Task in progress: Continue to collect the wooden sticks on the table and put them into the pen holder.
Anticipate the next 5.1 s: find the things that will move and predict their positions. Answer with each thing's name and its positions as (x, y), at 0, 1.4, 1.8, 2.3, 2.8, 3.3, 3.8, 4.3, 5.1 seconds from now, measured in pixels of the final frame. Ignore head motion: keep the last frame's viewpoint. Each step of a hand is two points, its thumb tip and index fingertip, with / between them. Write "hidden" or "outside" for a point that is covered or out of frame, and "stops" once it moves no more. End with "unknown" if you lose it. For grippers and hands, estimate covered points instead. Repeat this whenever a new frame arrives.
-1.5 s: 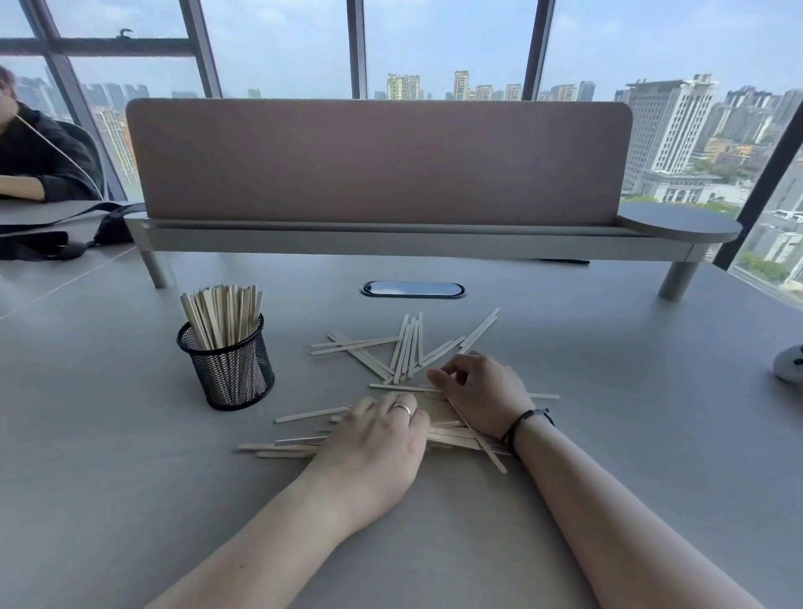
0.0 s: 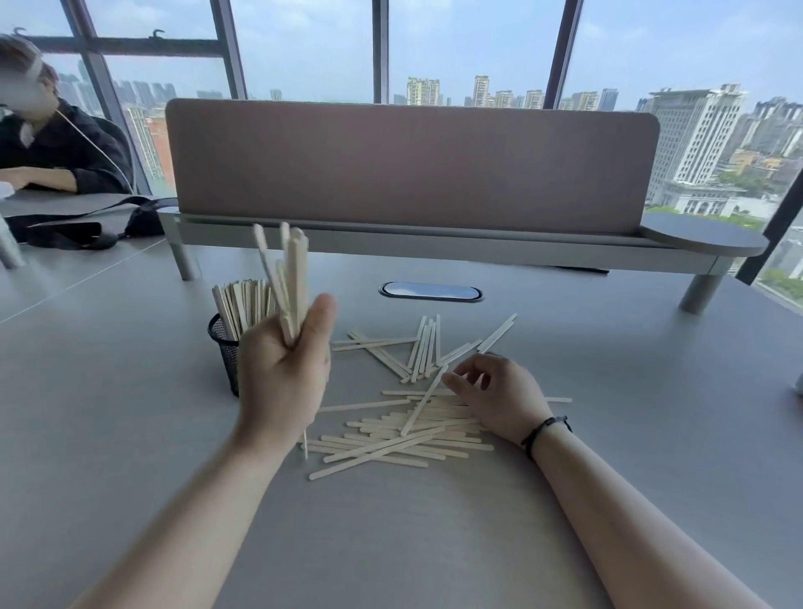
bunch of wooden sticks: (291, 308) (300, 369) (300, 374) (304, 376) (305, 378) (303, 378) (289, 367) (264, 356) (286, 368)
bunch of wooden sticks: (414, 424) (415, 425) (409, 433) (401, 434) (398, 435) (397, 437) (397, 433) (417, 394) (396, 333)
left hand: (328, 295)/(304, 362) (323, 308)/(300, 363) (327, 317)/(291, 363) (334, 323)/(297, 366) (336, 324)/(294, 366) (334, 322)/(293, 367) (314, 311)/(279, 354) (283, 295)/(259, 344) (298, 301)/(285, 364)
right hand: (443, 374)/(458, 386) (397, 450)/(414, 399) (350, 482)/(379, 391) (349, 467)/(391, 417) (344, 458)/(398, 419) (345, 459)/(399, 424) (344, 454)/(406, 440) (373, 393)/(422, 398) (364, 286)/(385, 341)

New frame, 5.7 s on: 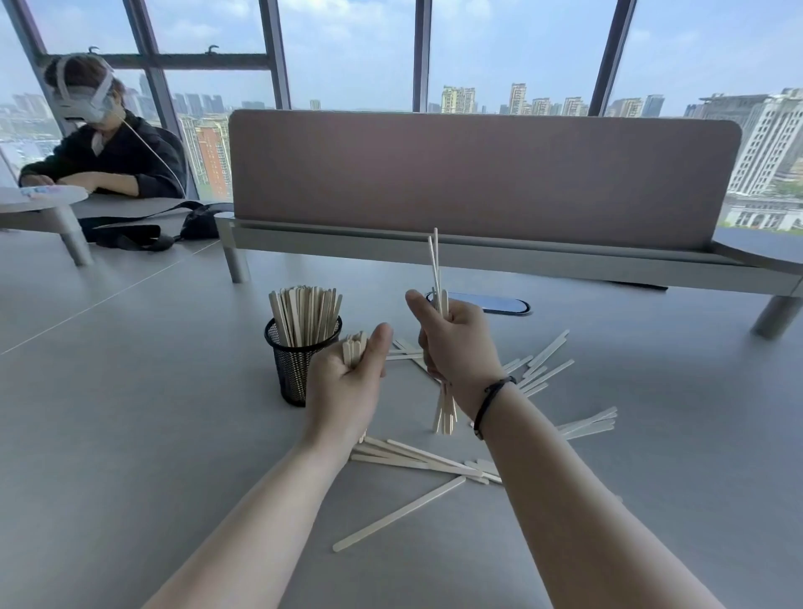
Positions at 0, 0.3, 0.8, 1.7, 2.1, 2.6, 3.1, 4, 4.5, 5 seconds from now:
bunch of wooden sticks: (356, 382) (354, 381) (345, 379) (278, 294) (289, 318) hidden hidden hidden hidden hidden
bunch of wooden sticks: (443, 349) (430, 366) (433, 379) (316, 281) (306, 313) hidden hidden hidden hidden hidden
left hand: (386, 326)/(362, 381) (380, 322)/(359, 378) (372, 322)/(363, 368) (281, 212)/(270, 252) (282, 243)/(292, 251) (295, 255)/(292, 247) (470, 538)/(454, 402) (464, 465)/(456, 451) (471, 463)/(445, 416) (464, 459)/(436, 394)
right hand: (410, 292)/(435, 337) (394, 315)/(428, 364) (394, 322)/(417, 353) (323, 158)/(346, 227) (310, 266)/(304, 284) (326, 280)/(313, 262) (470, 435)/(469, 392) (507, 434)/(495, 437) (463, 395)/(455, 389) (467, 404)/(491, 365)

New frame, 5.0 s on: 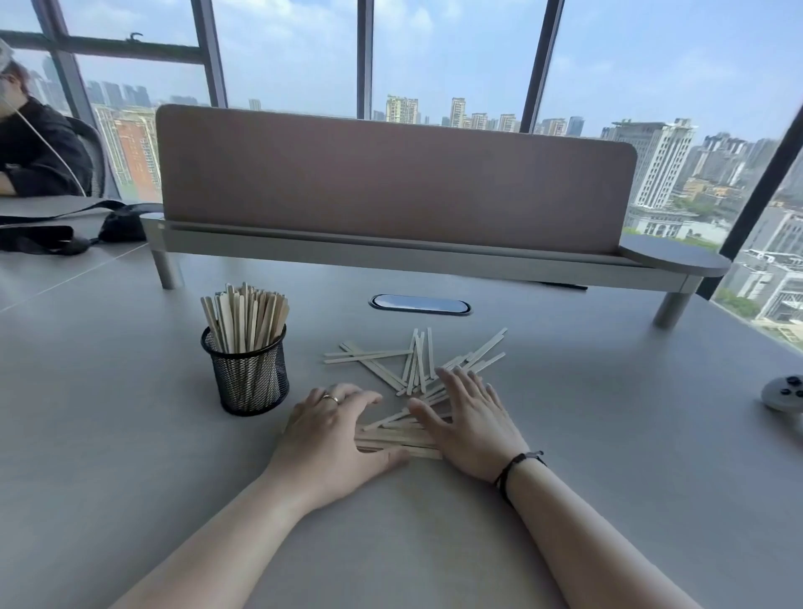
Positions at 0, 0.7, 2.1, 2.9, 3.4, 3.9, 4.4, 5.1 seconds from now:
bunch of wooden sticks: hidden hidden hidden hidden hidden (391, 396) (422, 407) (431, 414)
bunch of wooden sticks: (395, 439) (382, 426) (382, 426) (382, 426) (382, 426) (376, 433) (393, 443) (394, 456)
left hand: (410, 452)/(383, 393) (401, 435)/(376, 396) (395, 432)/(368, 376) (427, 469)/(402, 382) (397, 436)/(392, 383) (410, 453)/(360, 367) (414, 465)/(389, 385) (419, 498)/(405, 405)
right hand: (412, 400)/(434, 362) (441, 349)/(460, 358) (438, 352)/(455, 388) (413, 344)/(429, 346) (335, 360)/(360, 339) (399, 396)/(371, 386) (440, 384)/(434, 372) (422, 392)/(436, 366)

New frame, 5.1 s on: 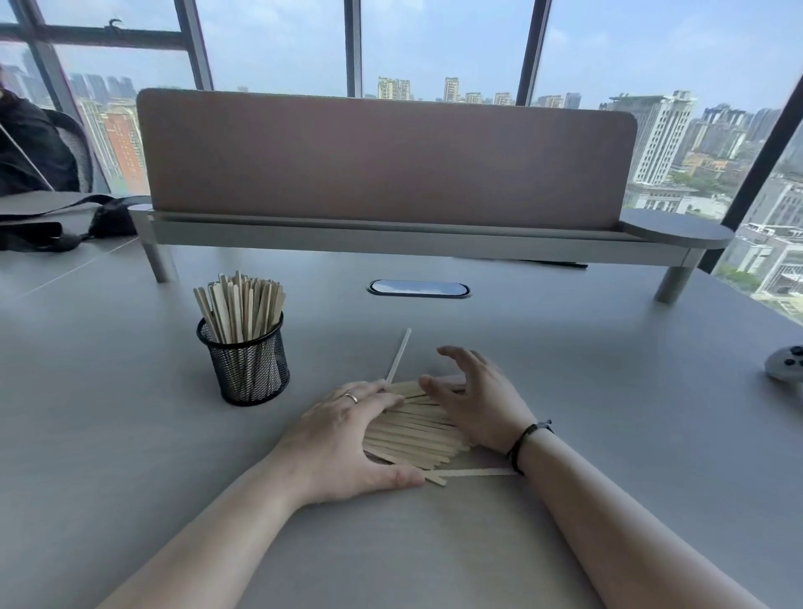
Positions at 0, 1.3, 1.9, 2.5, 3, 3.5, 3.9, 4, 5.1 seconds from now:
bunch of wooden sticks: (433, 397) (446, 404) (439, 405) (415, 278) (463, 332) (451, 377) (461, 377) (461, 380) (450, 395)
bunch of wooden sticks: (397, 439) (391, 442) (387, 453) (390, 456) (388, 460) (380, 454) (374, 448) (374, 442) (276, 398)
left hand: (423, 480)/(406, 389) (429, 482)/(404, 397) (430, 485)/(407, 434) (430, 486)/(423, 438) (425, 481)/(414, 448) (418, 460)/(422, 454) (411, 447)/(407, 452) (405, 441)/(406, 445) (311, 333)/(276, 394)
right hand: (423, 376)/(436, 349) (397, 375)/(430, 391) (393, 370)/(435, 398) (394, 282)/(459, 318) (429, 310)/(462, 348) (419, 331)/(446, 385) (437, 320)/(459, 365) (436, 322)/(460, 366) (410, 331)/(457, 374)

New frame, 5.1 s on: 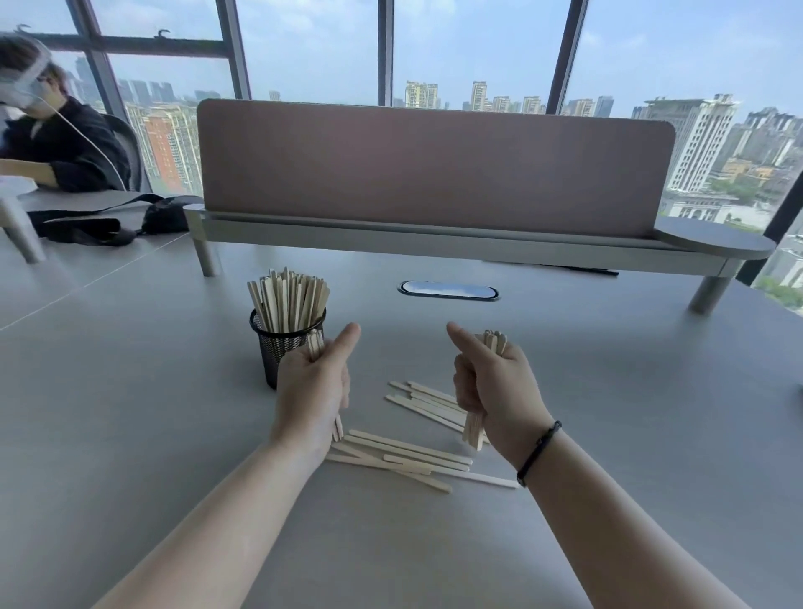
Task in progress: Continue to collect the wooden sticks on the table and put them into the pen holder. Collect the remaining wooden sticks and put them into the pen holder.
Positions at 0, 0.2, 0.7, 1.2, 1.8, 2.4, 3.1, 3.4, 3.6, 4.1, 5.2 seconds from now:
bunch of wooden sticks: (484, 389) (453, 371) (301, 247) hidden hidden hidden hidden hidden hidden hidden hidden
bunch of wooden sticks: (325, 383) (320, 378) (240, 242) hidden hidden hidden hidden hidden hidden hidden hidden
small bunch of wooden sticks: (410, 460) (410, 460) (410, 460) (410, 460) (408, 455) (401, 454) (405, 456) (396, 453) (393, 453) (391, 453) (384, 440)
small bunch of wooden sticks: (439, 408) (439, 408) (439, 408) (439, 408) (442, 404) (438, 407) (455, 401) (456, 407) (456, 409) (459, 411) (463, 415)
left hand: (356, 327)/(324, 380) (340, 319)/(311, 366) (233, 181)/(231, 223) (266, 256)/(287, 259) (439, 506)/(433, 412) (444, 463)/(435, 454) (429, 465)/(432, 459) (400, 456)/(424, 436) (402, 455)/(426, 442) (400, 453)/(424, 456) (408, 440)/(425, 439)
right hand: (448, 328)/(492, 370) (421, 310)/(465, 344) (284, 166)/(307, 221) (283, 291)/(269, 281) (453, 404)/(469, 376) (444, 418)/(451, 397) (462, 407)/(473, 388) (463, 414)/(465, 392) (465, 417)/(464, 399) (469, 415)/(465, 402) (485, 419)/(474, 420)

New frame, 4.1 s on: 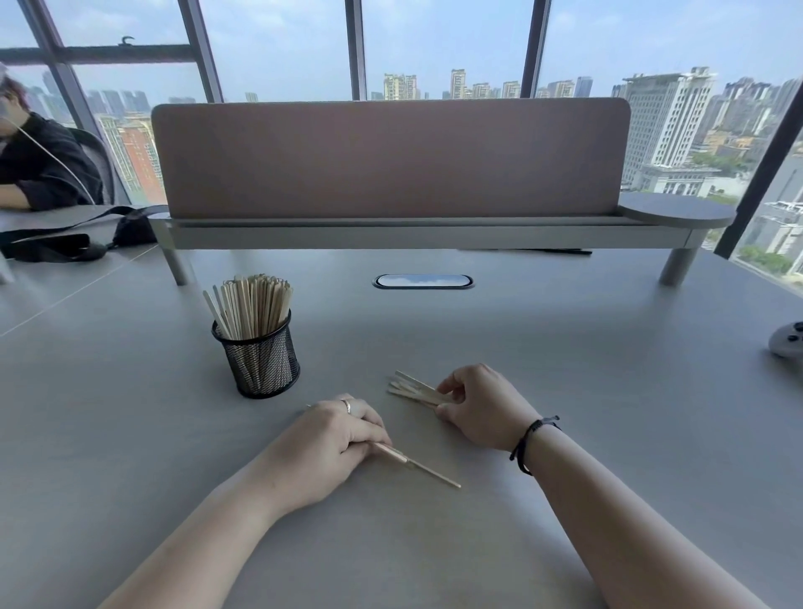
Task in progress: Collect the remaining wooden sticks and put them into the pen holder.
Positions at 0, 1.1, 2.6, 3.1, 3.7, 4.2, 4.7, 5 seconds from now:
small bunch of wooden sticks: (374, 446) (368, 434) (395, 421) (385, 404) (331, 391) (329, 404) (218, 260) hidden
small bunch of wooden sticks: (442, 399) (449, 403) (486, 343) (501, 361) (470, 387) (451, 400) (213, 228) hidden
left hand: (370, 445)/(394, 446) (378, 431)/(396, 429) (447, 429)/(453, 387) (396, 404)/(403, 398) (370, 349)/(330, 393) (347, 332)/(308, 378) (190, 175)/(193, 223) (203, 212)/(221, 230)
right hand: (440, 402)/(436, 390) (455, 405)/(445, 407) (453, 326)/(468, 357) (466, 318)/(497, 379) (432, 341)/(460, 400) (420, 343)/(469, 379) (242, 166)/(257, 217) (245, 238)/(240, 249)

